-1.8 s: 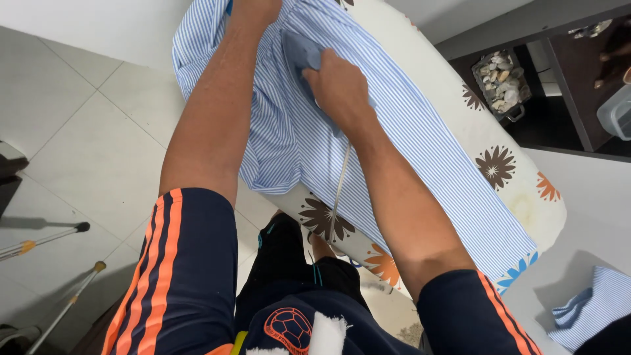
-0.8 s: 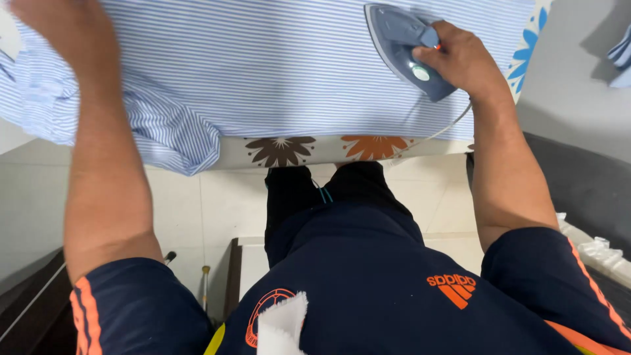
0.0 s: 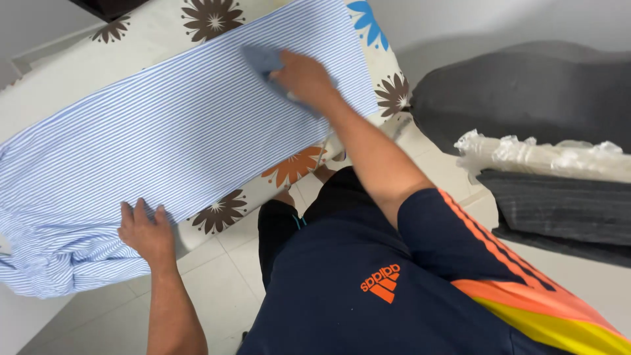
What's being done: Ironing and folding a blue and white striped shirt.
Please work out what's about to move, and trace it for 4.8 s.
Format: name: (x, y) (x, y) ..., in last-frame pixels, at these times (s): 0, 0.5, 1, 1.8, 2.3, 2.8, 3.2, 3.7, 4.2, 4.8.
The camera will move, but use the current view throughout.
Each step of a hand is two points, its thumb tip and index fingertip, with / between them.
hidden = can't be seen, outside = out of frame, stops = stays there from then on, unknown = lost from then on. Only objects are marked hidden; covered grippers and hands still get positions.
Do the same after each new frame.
blue-grey steam iron: (276, 71) (342, 66) (273, 55) (256, 93) (224, 114) (206, 95) (239, 124) (267, 106) (292, 105) (367, 67)
left hand: (163, 209)/(142, 203) (176, 192)/(155, 184) (170, 191)/(149, 184) (156, 204)/(146, 199) (155, 204)/(148, 201) (152, 206)/(149, 201) (155, 204)/(148, 198) (162, 206)/(152, 201) (166, 211)/(159, 201) (168, 215)/(158, 204)
right hand: (274, 75)/(285, 55) (339, 67)/(354, 60) (264, 61)/(275, 54) (261, 97)/(263, 81) (230, 126)/(235, 110) (211, 100)/(209, 83) (247, 137)/(250, 123) (275, 118)/(274, 101) (299, 121)/(299, 106) (372, 68)/(378, 55)

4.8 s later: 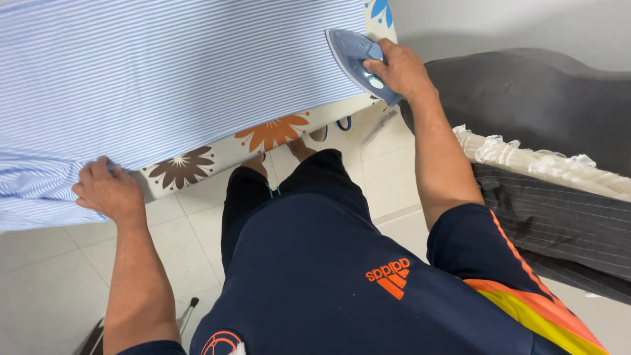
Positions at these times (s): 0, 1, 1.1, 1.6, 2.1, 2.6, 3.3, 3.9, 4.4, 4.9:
blue-grey steam iron: (361, 62) (366, 16) (367, 25) (378, 68) (388, 7) outside outside outside outside outside
blue and white striped garment: (158, 89) (158, 89) (158, 89) (158, 89) (158, 89) (158, 89) (158, 89) (158, 89) (153, 86) (183, 52)
left hand: (117, 175)/(107, 162) (116, 177)/(107, 163) (114, 178)/(106, 164) (111, 179)/(104, 164) (118, 176)/(108, 162) (123, 175)/(113, 161) (124, 177)/(110, 160) (122, 176)/(111, 161) (120, 183)/(99, 176) (85, 184)/(80, 179)
right hand: (365, 65)/(375, 52) outside outside/(376, 12) (379, 61)/(394, 60) outside outside outside outside outside (264, 106)/(260, 99)

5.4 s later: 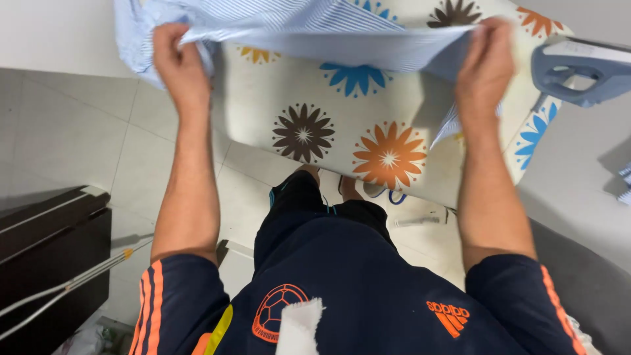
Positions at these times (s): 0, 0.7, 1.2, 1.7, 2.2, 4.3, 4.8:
blue and white striped garment: (315, 30) (304, 13) (284, 54) (286, 55) (281, 69) hidden hidden
left hand: (191, 42)/(189, 33) (233, 69)/(232, 52) (267, 98)/(272, 86) (257, 142)/(256, 135) (214, 95)/(218, 72) unknown
right hand: (482, 36)/(483, 33) (294, 91)/(297, 89) (322, 76)/(321, 67) (333, 104)/(335, 89) (342, 120)/(344, 116) unknown

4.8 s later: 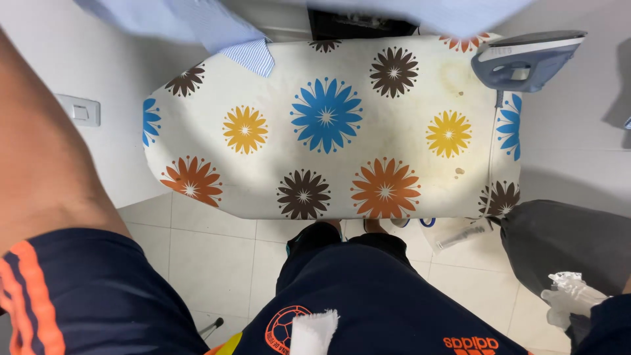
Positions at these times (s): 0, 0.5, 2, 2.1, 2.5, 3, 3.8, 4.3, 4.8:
blue and white striped garment: hidden (276, 86) (221, 76) (287, 97) (279, 108) (280, 105) (284, 97) (275, 99) (302, 53)

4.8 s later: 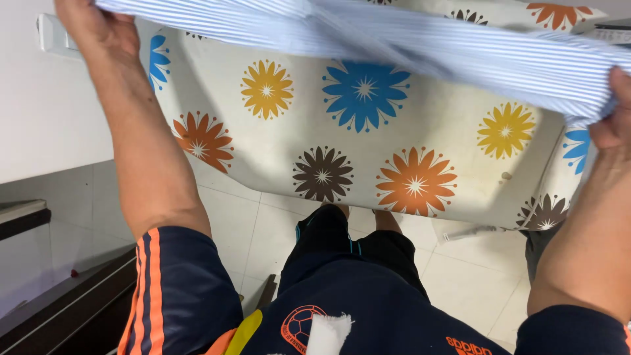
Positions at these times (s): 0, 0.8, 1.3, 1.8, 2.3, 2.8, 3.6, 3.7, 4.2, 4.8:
blue and white striped garment: (355, 35) (322, 93) (334, 96) (329, 93) (334, 95) (334, 99) (330, 99) (337, 108) (336, 86) (336, 86)
right hand: (603, 78)/(595, 62) (509, 138)/(512, 129) (498, 156)/(500, 144) (497, 163)/(495, 155) (512, 134)/(513, 138) (519, 95)/(517, 96) (493, 167)/(497, 168) (499, 169)/(504, 170) (468, 161)/(482, 149) (415, 112)/(439, 87)

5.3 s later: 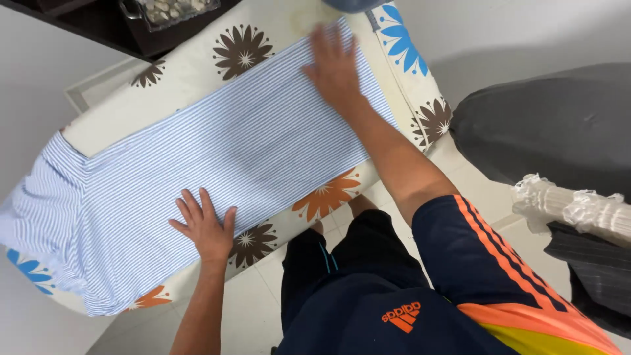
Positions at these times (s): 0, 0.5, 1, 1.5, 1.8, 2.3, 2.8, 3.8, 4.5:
blue and white striped garment: (212, 163) (212, 163) (212, 163) (218, 155) (209, 162) (213, 160) (218, 157) (213, 181) (225, 179)
left hand: (236, 207)/(202, 189) (229, 164)/(201, 146) (140, 218)/(107, 220) (66, 240)/(53, 246) (53, 260)/(55, 256) (78, 271)/(72, 271) (84, 297)/(82, 306) (206, 259)/(211, 266) (168, 286)/(173, 292)
right hand: (295, 86)/(297, 49) (317, 108)/(321, 72) (315, 114)/(322, 75) (317, 113)/(322, 73) (322, 111)/(326, 70) (323, 108)/(329, 67) (323, 101)/(329, 61) unknown

